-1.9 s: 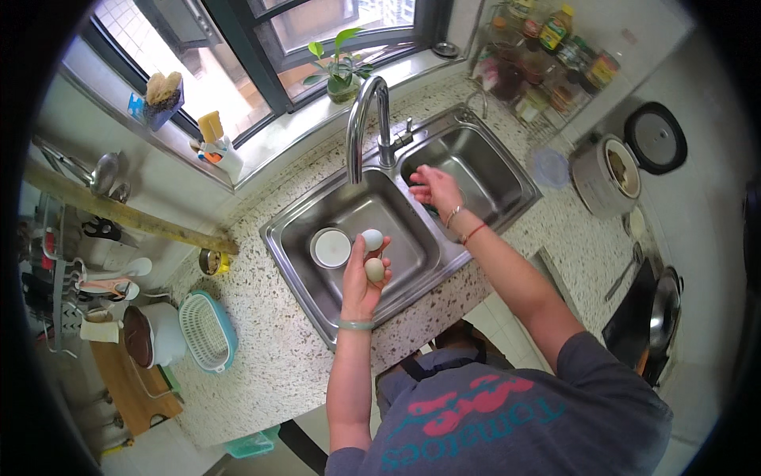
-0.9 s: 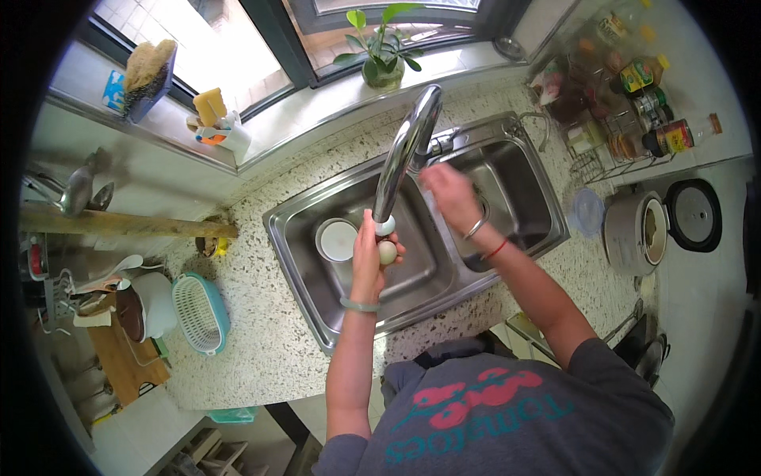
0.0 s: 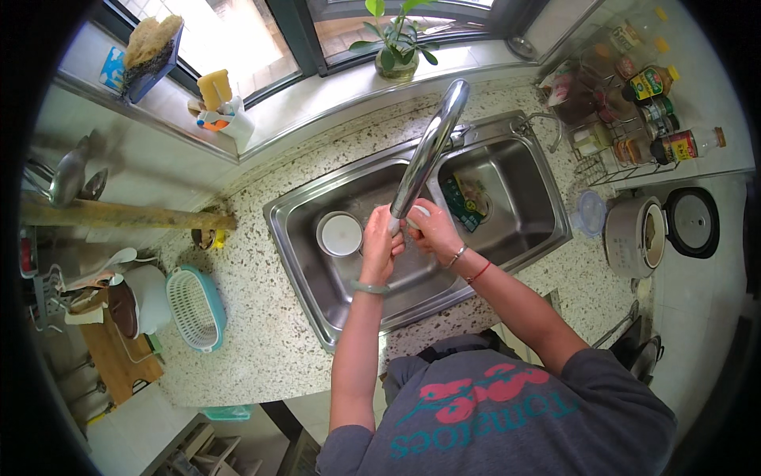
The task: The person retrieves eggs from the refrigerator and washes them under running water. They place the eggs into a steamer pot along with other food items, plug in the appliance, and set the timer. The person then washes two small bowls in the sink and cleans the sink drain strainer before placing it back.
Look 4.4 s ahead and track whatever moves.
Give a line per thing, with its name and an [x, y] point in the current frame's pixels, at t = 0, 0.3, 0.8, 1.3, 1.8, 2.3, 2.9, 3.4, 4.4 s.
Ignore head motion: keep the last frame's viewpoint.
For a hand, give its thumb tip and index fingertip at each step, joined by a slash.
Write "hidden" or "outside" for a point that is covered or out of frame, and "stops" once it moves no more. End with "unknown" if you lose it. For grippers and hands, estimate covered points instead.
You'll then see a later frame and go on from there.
pale blue-white egg: [419, 215] [418, 213] [429, 208] [440, 204] [433, 243] [501, 241] [648, 257] [654, 255] [642, 255]
beige egg: [394, 238] [397, 233] [390, 247] [406, 252] [405, 258] [485, 252] [646, 257] [659, 256] hidden
left hand: [385, 208]/[396, 212] [379, 208]/[396, 215] [371, 232]/[389, 236] [391, 239]/[407, 229] [393, 250]/[404, 243] [482, 261]/[470, 229] [627, 264]/[633, 240] [643, 261]/[651, 247] [638, 251]/[642, 256]
right hand: [406, 209]/[406, 211] [415, 206]/[409, 207] [465, 150]/[472, 133] [433, 201]/[430, 184] [431, 250]/[426, 231] [504, 246]/[495, 228] [639, 262]/[643, 251] [646, 260]/[653, 252] [637, 260]/[640, 258]

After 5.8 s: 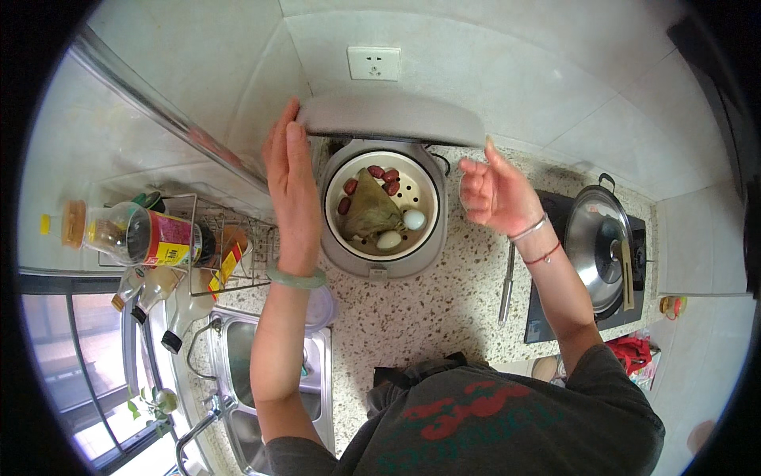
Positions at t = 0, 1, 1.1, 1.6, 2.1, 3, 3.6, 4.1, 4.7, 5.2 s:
rice cooker lid: [391, 119] [382, 204] stops
black power plug: hidden [336, 149] [336, 149] [336, 149] [336, 149] [339, 136] [376, 90] [376, 86] [373, 82] [376, 77]
left hand: [291, 132]/[290, 110] [334, 249]/[314, 232] [334, 252]/[314, 235] [332, 263]/[312, 243] [394, 200]/[393, 165] [363, 152]/[359, 140] [370, 92]/[374, 114] [372, 88]/[374, 111] [370, 84]/[374, 105] [372, 79]/[374, 98]
right hand: [491, 144]/[462, 166] [449, 237]/[454, 254] [449, 238]/[454, 255] [453, 228]/[459, 245] [356, 140]/[350, 142] [360, 145]/[361, 144] [380, 103]/[385, 110] [379, 95]/[388, 106] [376, 90]/[386, 100] [376, 86]/[388, 95]

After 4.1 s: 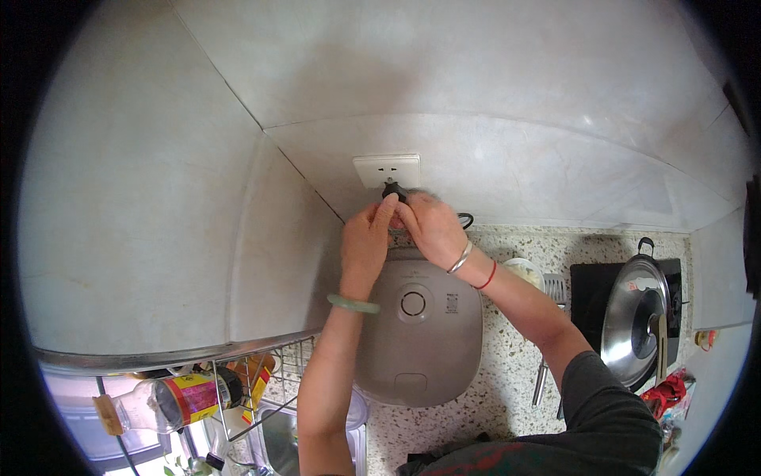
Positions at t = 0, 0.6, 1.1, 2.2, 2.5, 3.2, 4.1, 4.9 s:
left hand: [389, 196]/[394, 218] [386, 191]/[394, 212] [387, 186]/[393, 204] [310, 379]/[324, 374] [323, 387]/[336, 385] [412, 415]/[425, 405] [401, 414]/[408, 393] [404, 407]/[410, 389]
right hand: [398, 205]/[410, 213] [393, 199]/[407, 208] [393, 192]/[409, 198] [242, 341]/[196, 290] [271, 379]/[252, 361] [431, 399]/[446, 413] [419, 369]/[436, 384] [420, 373]/[437, 387]

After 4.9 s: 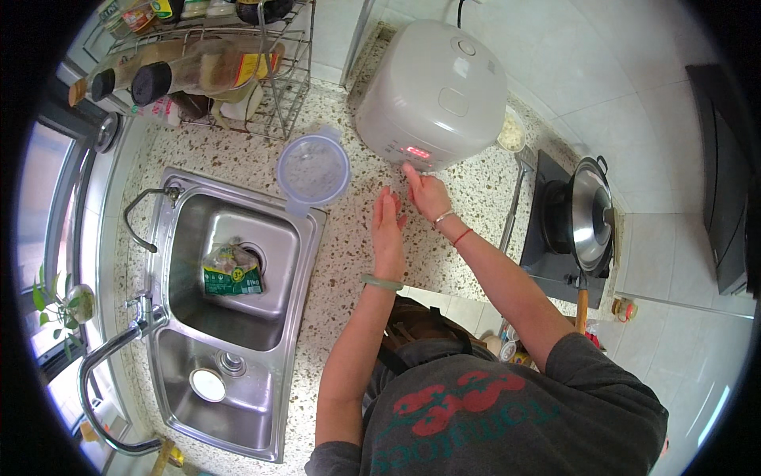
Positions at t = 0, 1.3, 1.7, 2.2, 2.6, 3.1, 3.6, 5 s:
round lidded plastic container: [314, 170] [314, 170] [314, 170] [314, 170] [314, 170] [310, 171] [315, 194] [538, 389]
left hand: [386, 196]/[387, 188] [389, 205]/[391, 196] [394, 202]/[396, 194] [391, 201]/[395, 193] [362, 212]/[357, 206] [287, 195]/[270, 191] [296, 216]/[283, 206] [537, 377]/[531, 361]
right hand: [408, 166]/[411, 200] [425, 177]/[432, 204] [423, 176]/[432, 202] [423, 179]/[435, 201] [375, 186]/[375, 198] [333, 164]/[339, 173] [342, 193]/[343, 196] [528, 395]/[521, 386]

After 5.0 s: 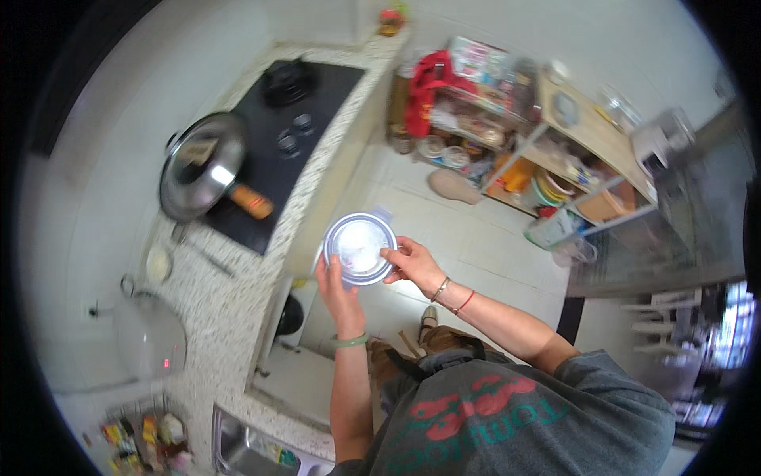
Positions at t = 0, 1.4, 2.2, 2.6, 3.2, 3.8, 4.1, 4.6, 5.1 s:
round lidded plastic container: [360, 249] [593, 100] [571, 96] [572, 99] [569, 97] [569, 97] hidden hidden hidden
left hand: [331, 261]/[326, 253] [567, 110]/[550, 110] [554, 118]/[540, 114] [553, 114]/[540, 113] [537, 143]/[530, 143] [420, 262]/[404, 247] [360, 347]/[345, 331] [317, 446]/[305, 434] [306, 472]/[300, 463]
right hand: [382, 251]/[383, 248] [595, 116]/[590, 120] [573, 110]/[569, 114] [576, 112]/[571, 117] [564, 140]/[548, 141] [447, 185]/[420, 208] [354, 261]/[341, 287] [266, 405]/[275, 419] [254, 445]/[262, 448]

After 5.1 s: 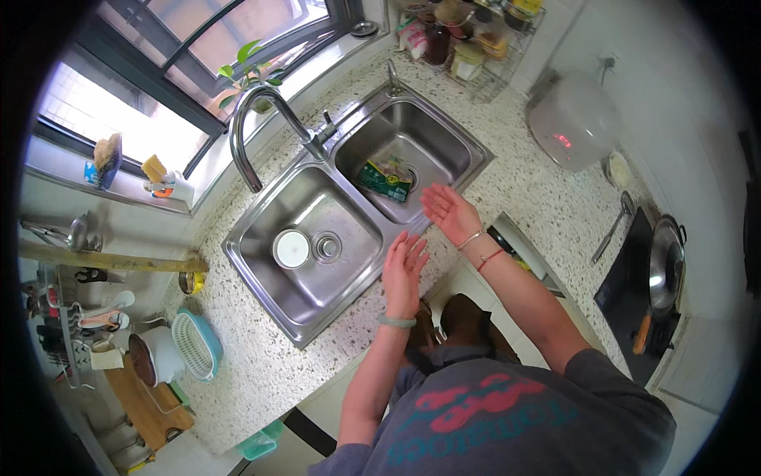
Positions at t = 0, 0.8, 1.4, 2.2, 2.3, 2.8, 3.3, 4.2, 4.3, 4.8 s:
small white bowl: [291, 249] [291, 249] [302, 251] [303, 249] [303, 248] [335, 243] [336, 246] [333, 242] [331, 244] [334, 235]
left hand: [400, 245]/[405, 234] [306, 255]/[306, 253] [288, 252]/[279, 247] [290, 257]/[289, 257] [292, 257]/[291, 257] [321, 243]/[318, 249] [324, 243]/[319, 251] [336, 245]/[335, 249] [327, 244]/[318, 246] [343, 239]/[344, 239]
right hand: [447, 188]/[432, 188] [330, 187]/[326, 199] [330, 226]/[330, 238] [321, 241]/[327, 241] [319, 241]/[326, 238] [343, 242]/[339, 227] [350, 243]/[343, 229] [347, 243]/[338, 220] [345, 247]/[337, 227] [348, 233]/[338, 210]

